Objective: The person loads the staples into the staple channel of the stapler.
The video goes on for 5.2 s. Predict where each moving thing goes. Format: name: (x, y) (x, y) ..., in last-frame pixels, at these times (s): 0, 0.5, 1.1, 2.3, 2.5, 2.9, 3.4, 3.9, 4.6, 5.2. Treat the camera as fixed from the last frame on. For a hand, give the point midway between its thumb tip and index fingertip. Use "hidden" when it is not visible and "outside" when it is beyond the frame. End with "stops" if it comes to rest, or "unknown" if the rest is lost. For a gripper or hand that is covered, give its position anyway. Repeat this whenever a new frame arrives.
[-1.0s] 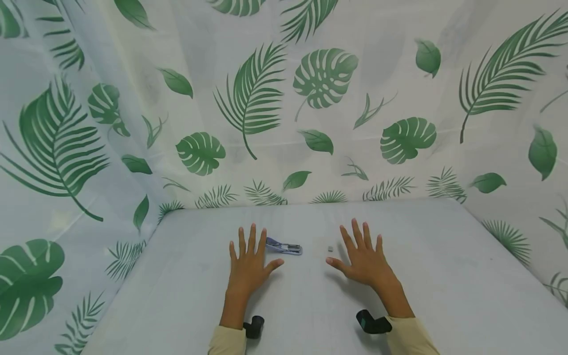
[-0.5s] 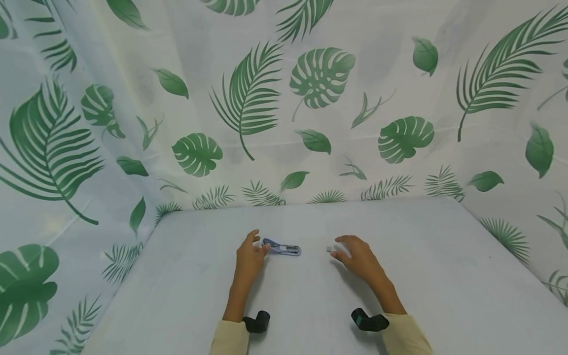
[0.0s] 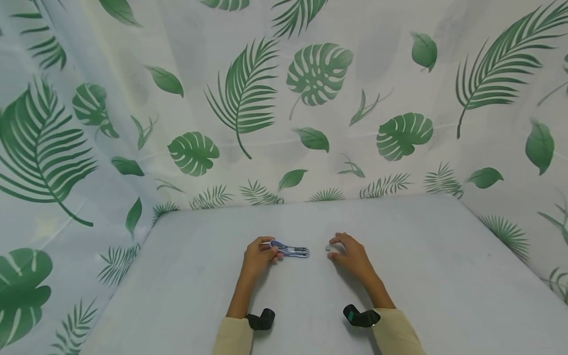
small lavender stapler: (289, 250) (297, 253) (297, 253) (294, 253) (294, 253) (294, 254) (294, 254) (294, 254) (297, 255) (306, 250)
small strip of metal staples: (328, 248) (328, 248) (326, 246) (306, 249) (306, 250) (304, 252) hidden hidden hidden hidden
left hand: (286, 243) (294, 247) (293, 251) (294, 250) (294, 250) (294, 250) (294, 250) (295, 251) (295, 248) (319, 247)
right hand: (339, 248) (338, 248) (335, 245) (314, 251) (314, 252) (314, 253) (314, 254) (317, 255) (320, 253) (321, 253)

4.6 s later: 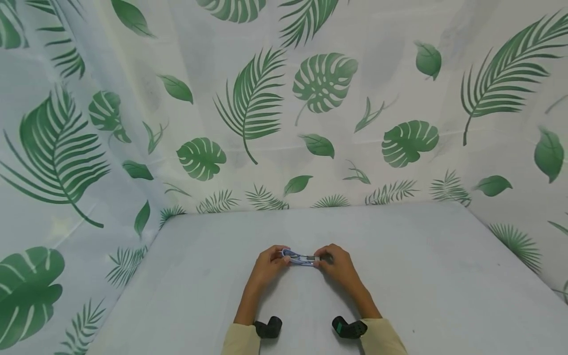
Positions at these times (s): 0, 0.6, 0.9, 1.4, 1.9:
small lavender stapler: (302, 259) (310, 255) stops
left hand: (299, 253) (323, 252) (325, 252) (316, 254) (315, 254)

